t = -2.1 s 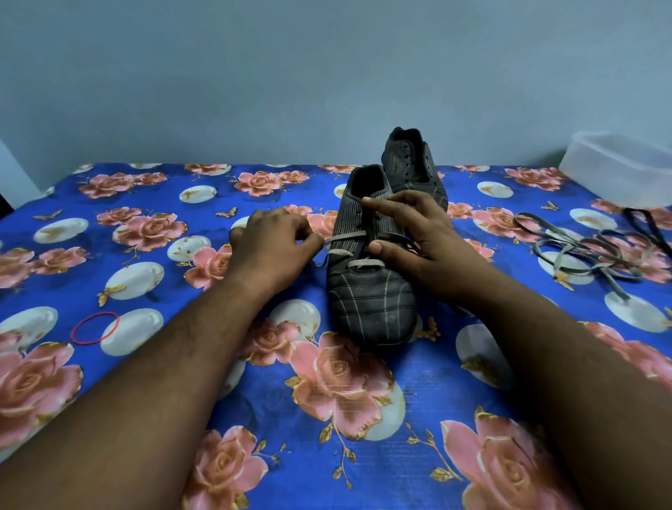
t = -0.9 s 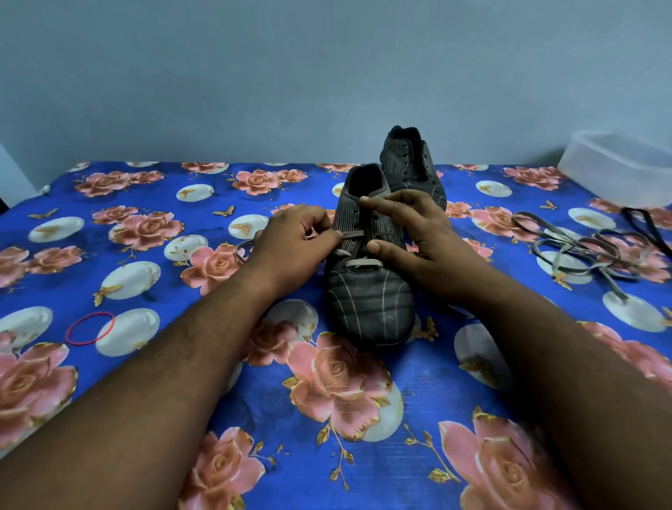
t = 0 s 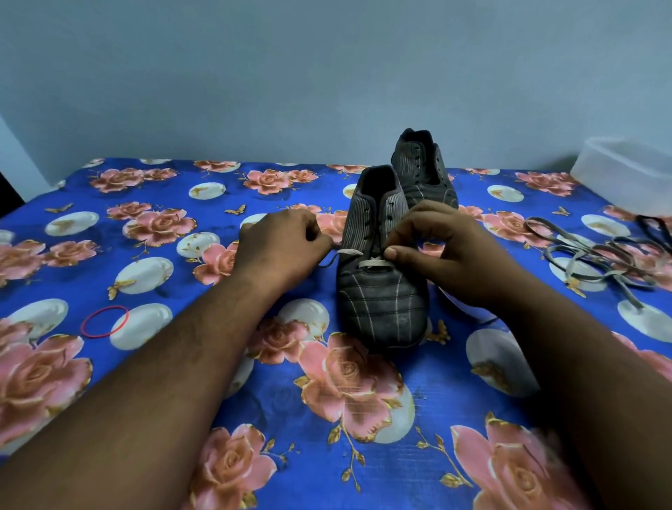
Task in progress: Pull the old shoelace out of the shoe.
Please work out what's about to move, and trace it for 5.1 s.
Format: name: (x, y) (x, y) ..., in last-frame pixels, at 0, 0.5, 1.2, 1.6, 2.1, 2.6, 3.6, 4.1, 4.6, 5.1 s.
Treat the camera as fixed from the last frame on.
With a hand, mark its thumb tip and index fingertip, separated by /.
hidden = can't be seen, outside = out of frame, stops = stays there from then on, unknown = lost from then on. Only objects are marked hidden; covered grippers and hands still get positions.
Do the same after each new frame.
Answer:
grey shoelace: (368, 261) (356, 255) (387, 251) (356, 254) (357, 258) (378, 242) (377, 254) (372, 247) (357, 255) (373, 250)
left hand: (323, 234)/(311, 241) (383, 273)/(361, 201) (388, 303)/(364, 200) stops
right hand: (388, 249)/(390, 248) (376, 259)/(372, 258) (396, 227)/(400, 246) (364, 254)/(366, 257) (364, 245)/(366, 220) (391, 217)/(396, 228) (389, 224)/(382, 202) (383, 211)/(388, 216) (362, 260)/(364, 257) (359, 253)/(360, 227)

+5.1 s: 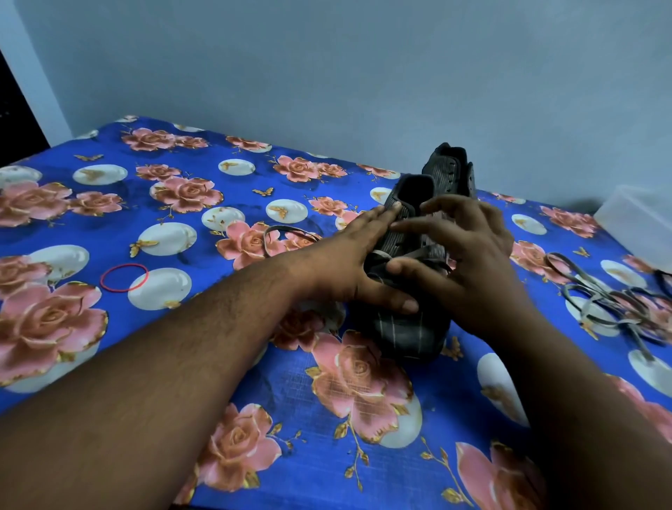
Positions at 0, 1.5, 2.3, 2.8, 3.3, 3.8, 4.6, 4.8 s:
grey shoelace: (404, 256) (403, 261) (384, 256) (440, 279) (414, 271) (433, 275) (446, 262) (443, 264)
right hand: (392, 256)/(394, 230) (387, 267)/(387, 249) (388, 262)/(389, 260) (469, 202)/(469, 211) (427, 279)/(435, 277) (436, 277)/(443, 269) (456, 251)/(459, 234) (430, 272)/(438, 267)

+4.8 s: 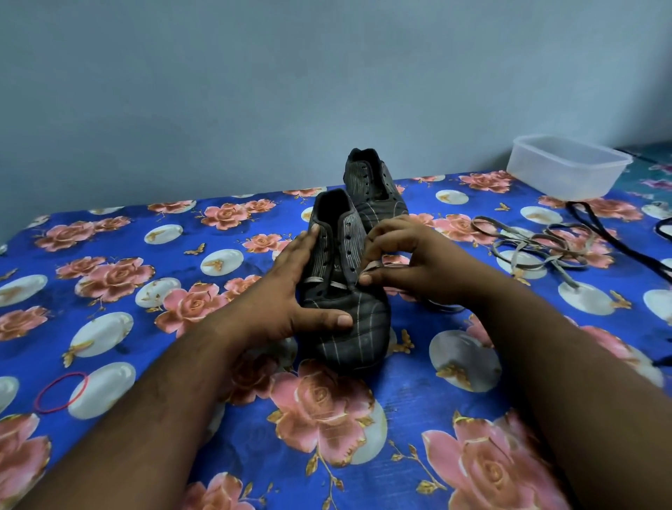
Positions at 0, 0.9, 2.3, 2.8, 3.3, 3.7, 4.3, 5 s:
grey shoelace: (368, 269) (404, 272) (401, 270) (404, 288) (392, 272) (408, 276) (409, 293) (414, 281)
right hand: (357, 281)/(365, 272) (372, 224)/(382, 229) (385, 210)/(392, 221) (354, 269)/(367, 265) (350, 283)/(354, 270) (389, 210)/(393, 218) (350, 254)/(363, 254) (381, 225)/(383, 233)

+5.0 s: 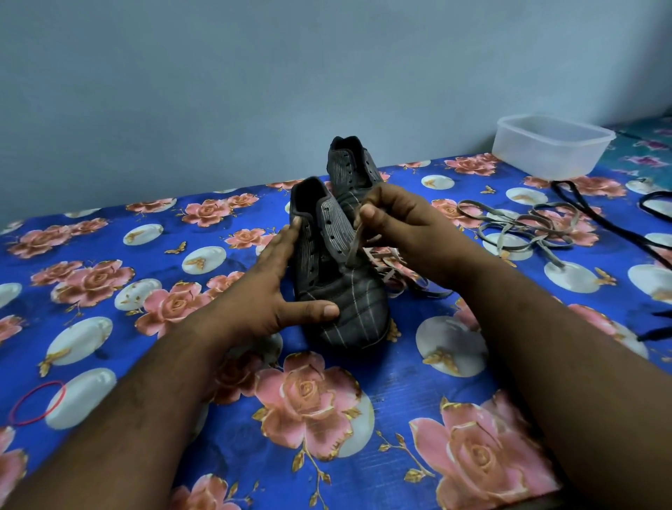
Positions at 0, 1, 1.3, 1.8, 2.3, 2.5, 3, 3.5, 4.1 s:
black striped shoe: (334, 271) (330, 272) (317, 273) (314, 270) (315, 271) (316, 269) (313, 272) stops
grey shoelace: (391, 268) (359, 241) (361, 259) (360, 262) (479, 218) (504, 220) (505, 238) stops
left hand: (335, 314)/(299, 216) (343, 305)/(300, 212) (338, 281)/(287, 205) (330, 272)/(281, 212) (328, 272)/(282, 211) (329, 271)/(284, 210) (306, 256)/(289, 220) (289, 250)/(290, 218) (289, 250)/(285, 216)
right hand: (362, 213)/(364, 222) (343, 246)/(345, 237) (344, 247)/(337, 236) (363, 274)/(358, 246) (420, 251)/(433, 225) (419, 229)/(437, 206) (302, 238)/(327, 220) (318, 229)/(326, 215) (309, 242)/(321, 200)

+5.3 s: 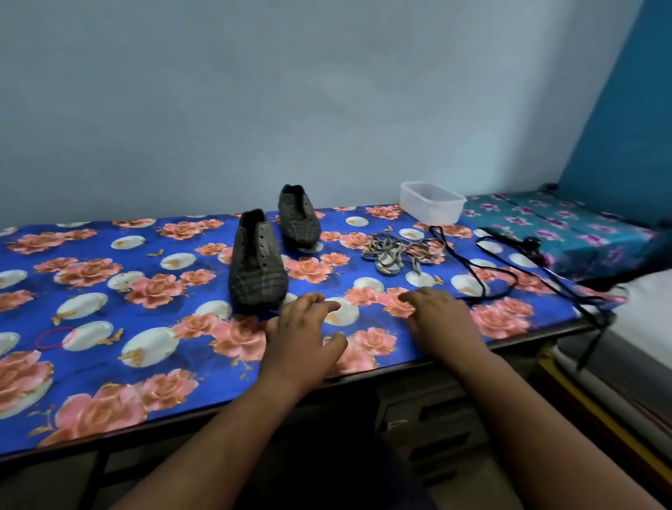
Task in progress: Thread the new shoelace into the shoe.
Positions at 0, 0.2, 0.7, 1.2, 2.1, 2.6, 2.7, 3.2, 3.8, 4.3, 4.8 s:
black shoelace: (478, 273) (479, 279) (437, 269) (422, 285) (408, 291) (399, 298) (396, 300) (352, 317) (298, 332) (395, 317) (283, 329)
left hand: (341, 335)/(340, 306) (352, 340)/(352, 321) (336, 314)/(339, 303) (278, 326)/(279, 328) (268, 324)/(269, 295) (269, 313)/(284, 327) (279, 322)/(281, 339) (222, 321)/(214, 333) (265, 330)/(257, 347) (273, 337)/(279, 331) (220, 334)/(215, 343)
right hand: (410, 313)/(399, 294) (457, 306)/(450, 296) (334, 309)/(332, 312) (273, 327)/(280, 331) (285, 331)/(288, 336) (284, 331)/(285, 342) (281, 333)/(282, 343) (309, 322)/(313, 335) (298, 331)/(302, 343) (283, 332)/(290, 343) (310, 328)/(314, 340)

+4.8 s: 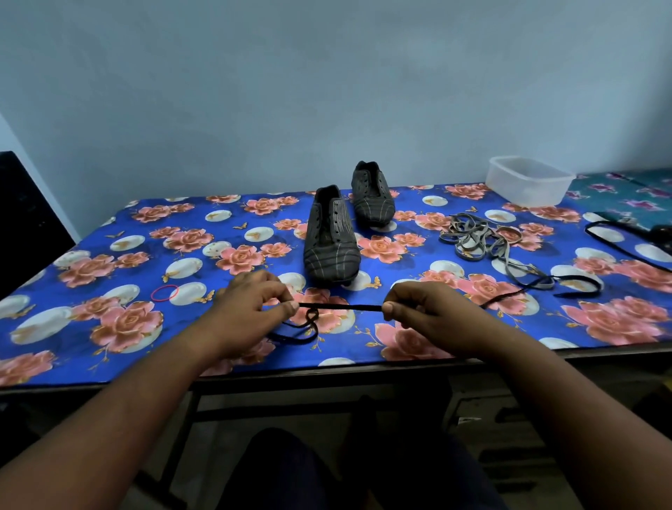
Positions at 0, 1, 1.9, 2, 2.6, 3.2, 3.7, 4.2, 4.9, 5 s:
black shoelace: (352, 307) (356, 321) (363, 312) (363, 312) (357, 317) (302, 329) (336, 312) (344, 295) (301, 321) (301, 323)
left hand: (298, 303)/(292, 311) (337, 312)/(339, 296) (359, 313)/(363, 314) (360, 311)/(357, 320) (348, 308)/(355, 290) (306, 300)/(304, 312) (337, 308)/(326, 320) (331, 308)/(325, 314) (324, 234)/(320, 246) (328, 233)/(327, 236)
right hand: (385, 306)/(389, 319) (373, 312)/(377, 324) (365, 312)/(369, 323) (367, 312)/(371, 323) (380, 309)/(383, 322) (404, 304)/(405, 312) (376, 304)/(378, 312) (421, 244)/(421, 249) (355, 218)/(347, 216) (347, 225)/(342, 217)

